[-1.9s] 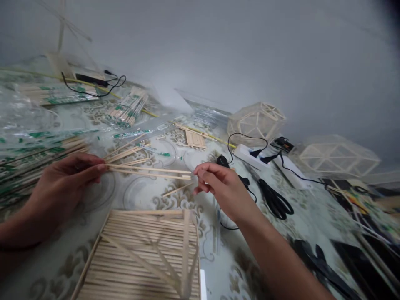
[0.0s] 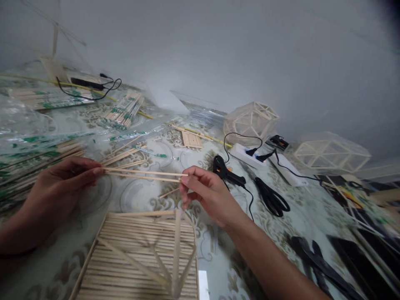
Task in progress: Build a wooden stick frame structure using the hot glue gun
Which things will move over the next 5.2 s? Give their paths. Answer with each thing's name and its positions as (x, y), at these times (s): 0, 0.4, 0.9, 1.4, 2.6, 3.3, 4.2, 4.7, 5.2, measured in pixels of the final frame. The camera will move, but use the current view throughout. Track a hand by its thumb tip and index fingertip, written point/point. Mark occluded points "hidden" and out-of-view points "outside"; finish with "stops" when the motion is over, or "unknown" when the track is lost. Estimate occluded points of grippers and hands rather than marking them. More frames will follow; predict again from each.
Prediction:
black hot glue gun: (227, 172) (227, 172) (227, 172) (227, 172) (232, 176) (213, 182) (217, 182) stops
right hand: (180, 177)/(183, 184) (179, 178)/(185, 185) (203, 161)/(204, 170) (314, 123)/(306, 159) (219, 181)/(214, 188) (196, 189)/(192, 187) (198, 186)/(198, 181) (200, 185)/(201, 187) (201, 187)/(204, 179)

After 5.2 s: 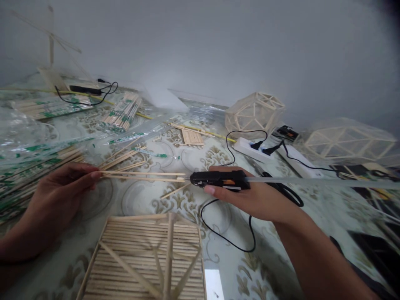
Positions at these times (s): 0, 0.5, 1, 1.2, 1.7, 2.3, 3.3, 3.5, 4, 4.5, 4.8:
black hot glue gun: (219, 180) (218, 169) hidden hidden hidden (222, 171) stops
left hand: (104, 179)/(94, 171) (106, 180)/(95, 171) (106, 180)/(95, 174) (107, 180)/(96, 173) (107, 179)/(96, 173) (107, 181)/(96, 173) (108, 180)/(95, 174) (111, 179)/(99, 172) (108, 177)/(97, 162) (107, 175)/(107, 173) (105, 176)/(106, 171)
right hand: (201, 186)/(205, 177) (225, 177)/(221, 168) (184, 189)/(184, 177) (185, 188)/(184, 180) (186, 187)/(185, 180) (183, 191)/(183, 183) (181, 187)/(181, 182) stops

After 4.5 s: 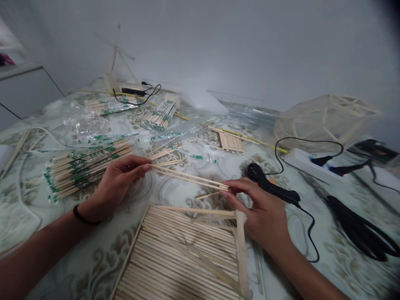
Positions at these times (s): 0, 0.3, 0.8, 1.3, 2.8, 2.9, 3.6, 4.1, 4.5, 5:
joined pair of wooden sticks: (189, 178) (188, 177) (188, 176) (186, 178) (181, 181) (181, 182) (186, 180) stops
left hand: (154, 166)/(151, 164) (152, 166)/(150, 162) (153, 167)/(150, 164) (158, 169)/(150, 163) (147, 166)/(147, 163) (149, 169)/(147, 165) (150, 162)/(152, 168) (156, 174)/(150, 174) (156, 176)/(149, 181) (135, 147)/(125, 164)

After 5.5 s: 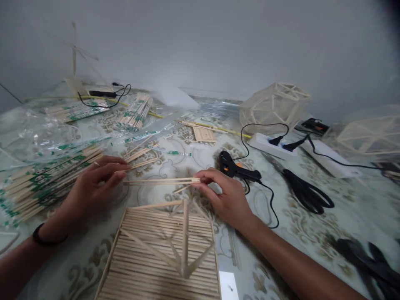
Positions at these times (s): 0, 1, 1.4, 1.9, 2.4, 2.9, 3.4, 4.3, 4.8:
left hand: (125, 173)/(130, 169) (129, 179)/(130, 178) (130, 179)/(133, 178) (130, 180)/(135, 176) (126, 180)/(135, 175) (125, 179)/(132, 174) stops
right hand: (194, 182)/(194, 181) (195, 180)/(194, 175) (197, 179)/(196, 180) (198, 178)/(199, 180) (198, 179)/(197, 182) (198, 178)/(198, 178) (197, 178)/(200, 173) (197, 178)/(197, 174) (198, 178)/(198, 179)

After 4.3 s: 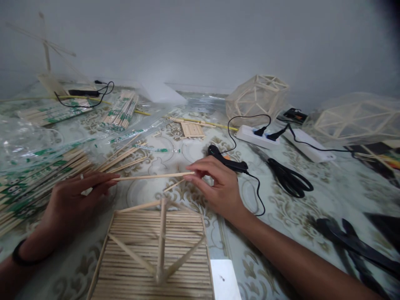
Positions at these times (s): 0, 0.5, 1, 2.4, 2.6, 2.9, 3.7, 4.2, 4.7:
joined pair of wooden sticks: (154, 176) (154, 177) (156, 177) (155, 179) (155, 179) (151, 183) (151, 179) stops
left hand: (109, 183)/(117, 177) (111, 183)/(118, 177) (113, 185)/(121, 180) (117, 186)/(119, 191) (117, 187)/(118, 195) (115, 187)/(112, 201) (107, 181)/(115, 184) (113, 184)/(119, 185) (115, 184)/(117, 167)
right hand: (185, 175)/(184, 171) (185, 174)/(185, 176) (186, 174)/(186, 176) (184, 177)/(182, 171) (185, 177)/(185, 168) (183, 184)/(187, 186) (182, 181)/(185, 178) (186, 176)/(187, 181) (187, 176)/(188, 180)

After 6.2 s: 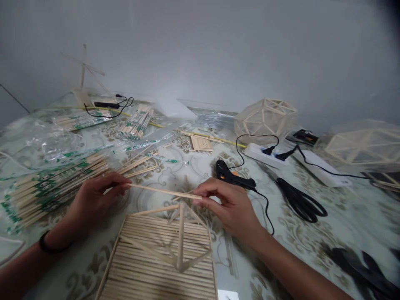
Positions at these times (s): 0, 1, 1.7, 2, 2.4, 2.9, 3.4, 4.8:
joined pair of wooden sticks: (165, 192) (166, 195) (162, 180) (163, 180) (163, 181) (162, 184) (165, 184) (178, 188)
left hand: (127, 186)/(130, 187) (130, 188)/(132, 191) (131, 186)/(128, 190) (131, 187)/(129, 190) (132, 187)/(130, 191) (132, 188)/(130, 190) (133, 189)/(131, 194) (172, 185)/(175, 184)
right hand: (191, 197)/(193, 198) (190, 208)/(197, 199) (212, 173)/(205, 184) (198, 178)/(200, 189) (204, 174)/(194, 185) (194, 183)/(195, 188) (199, 186)/(195, 177) (187, 188)/(179, 189)

